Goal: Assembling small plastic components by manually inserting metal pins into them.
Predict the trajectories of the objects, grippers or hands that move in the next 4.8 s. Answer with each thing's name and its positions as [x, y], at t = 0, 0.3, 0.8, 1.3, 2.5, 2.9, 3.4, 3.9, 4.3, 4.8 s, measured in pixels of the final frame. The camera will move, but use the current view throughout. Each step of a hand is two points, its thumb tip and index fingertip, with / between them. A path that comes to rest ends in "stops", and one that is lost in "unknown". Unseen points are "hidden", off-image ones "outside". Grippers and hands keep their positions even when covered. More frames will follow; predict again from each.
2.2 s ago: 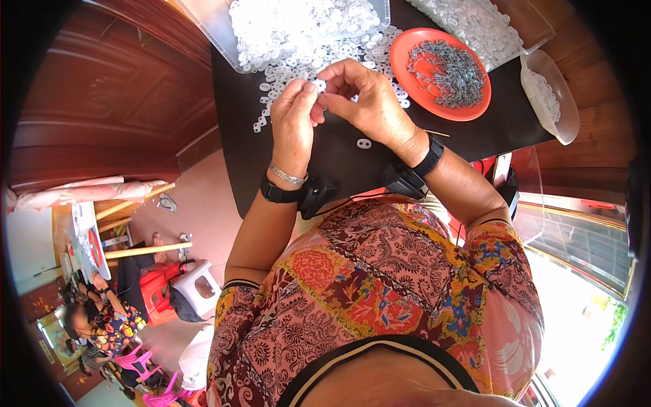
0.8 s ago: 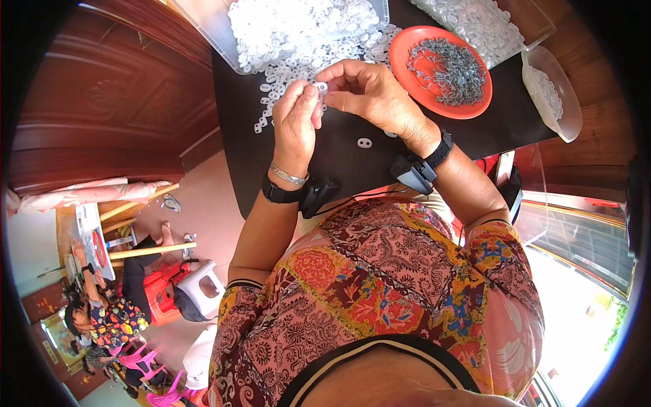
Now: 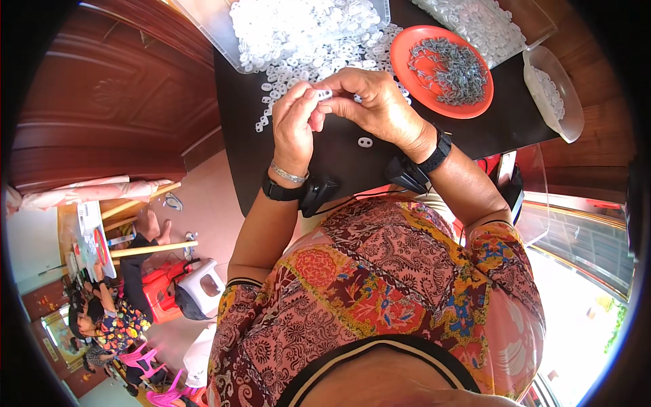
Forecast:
right hand: [325, 108]/[319, 88] [326, 110]/[323, 94] [321, 113]/[322, 100] [324, 106]/[321, 84] [323, 107]/[312, 84] [325, 106]/[316, 83] [327, 104]/[320, 87] [391, 35]/[387, 20] outside [418, 64]/[414, 60]

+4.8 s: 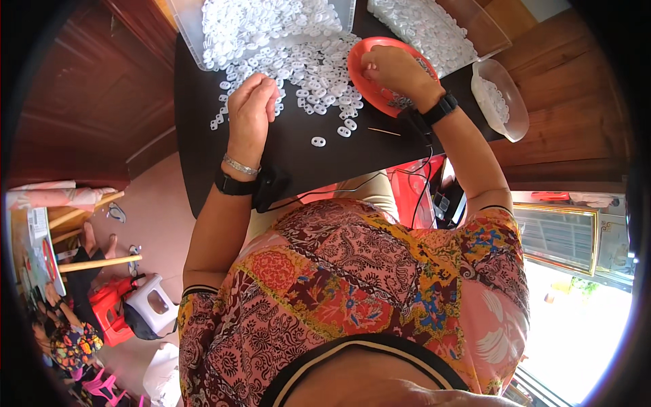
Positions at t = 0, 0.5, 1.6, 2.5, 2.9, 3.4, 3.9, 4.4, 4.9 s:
white plastic base piece: hidden hidden [293, 94] [300, 99] [283, 92] [281, 87] [291, 88] stops
small metal pin: hidden hidden hidden hidden hidden hidden [306, 69] [290, 80] [290, 85]
left hand: [270, 79]/[276, 97] [268, 77]/[275, 95] [287, 87]/[296, 95] [293, 94]/[296, 105] [277, 86]/[279, 95] [276, 83]/[278, 93] [290, 88]/[289, 97] stops
right hand: [370, 72]/[367, 68] [341, 92]/[339, 88] [295, 91]/[294, 88] [316, 98]/[313, 87] [376, 78]/[374, 77] [375, 76]/[374, 75] [317, 65]/[309, 65] [299, 76]/[294, 83] [295, 84]/[293, 88]

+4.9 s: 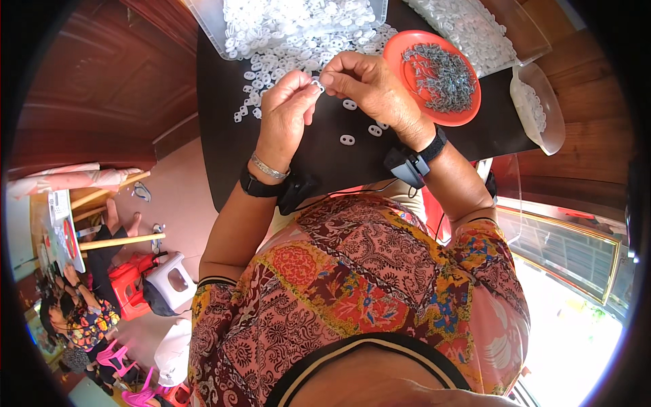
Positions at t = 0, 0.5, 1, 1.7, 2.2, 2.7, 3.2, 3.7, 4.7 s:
white plastic base piece: [318, 86] [309, 81] [311, 84] [317, 88] [320, 86] [306, 78] [310, 79] [313, 85] [314, 90]
left hand: [317, 86]/[317, 95] [304, 79]/[307, 87] [307, 81]/[308, 92] [316, 88]/[316, 104] [316, 86]/[318, 101] [301, 78]/[303, 94] [307, 78]/[308, 95] [308, 82]/[311, 98] [311, 87]/[314, 100]
right hand: [324, 79]/[323, 83] [321, 76]/[316, 74] [320, 87]/[320, 86] [327, 84]/[327, 80] [325, 82]/[325, 79] [355, 90]/[353, 82] [336, 79]/[332, 76] [330, 69]/[318, 64] [319, 81]/[311, 73]

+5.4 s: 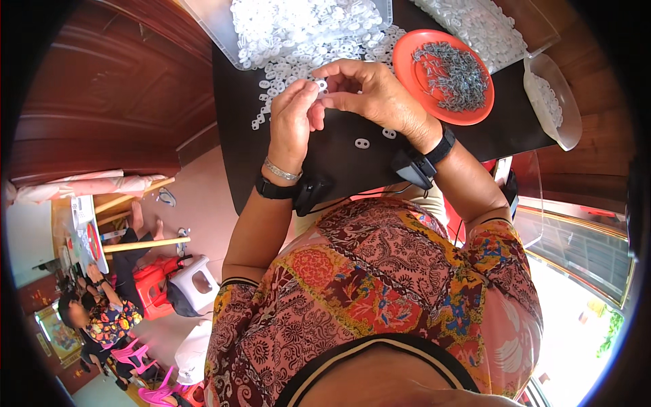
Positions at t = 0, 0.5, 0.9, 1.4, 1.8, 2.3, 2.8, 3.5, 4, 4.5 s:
left hand: [310, 83]/[323, 98] [312, 85]/[322, 101] [314, 84]/[322, 100] [311, 83]/[322, 97] [313, 84]/[323, 97] [311, 84]/[321, 100] [310, 86]/[317, 105] [313, 91]/[315, 113] [295, 84]/[305, 104] [291, 78]/[302, 94]
right hand: [328, 99]/[318, 80] [328, 100]/[319, 85] [330, 100]/[319, 84] [330, 100]/[318, 82] [329, 100]/[319, 83] [325, 97]/[318, 81] [321, 106]/[314, 84] [325, 108]/[321, 95] [409, 9]/outside [390, 26]/[386, 19]

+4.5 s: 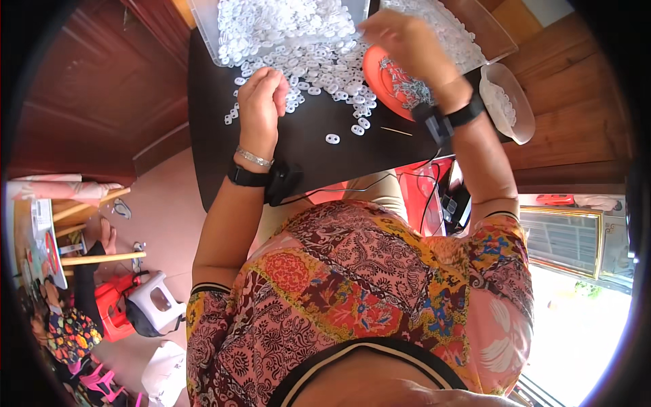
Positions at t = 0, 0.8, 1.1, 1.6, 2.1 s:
left hand: [274, 72]/[283, 88] [277, 67]/[286, 83] [281, 70]/[291, 86] [298, 79]/[304, 91] [303, 85]/[305, 95]
right hand: [371, 34]/[368, 28] [307, 94]/[309, 88] [308, 76]/[308, 75] [314, 85]/[306, 77] [313, 89]/[309, 82]

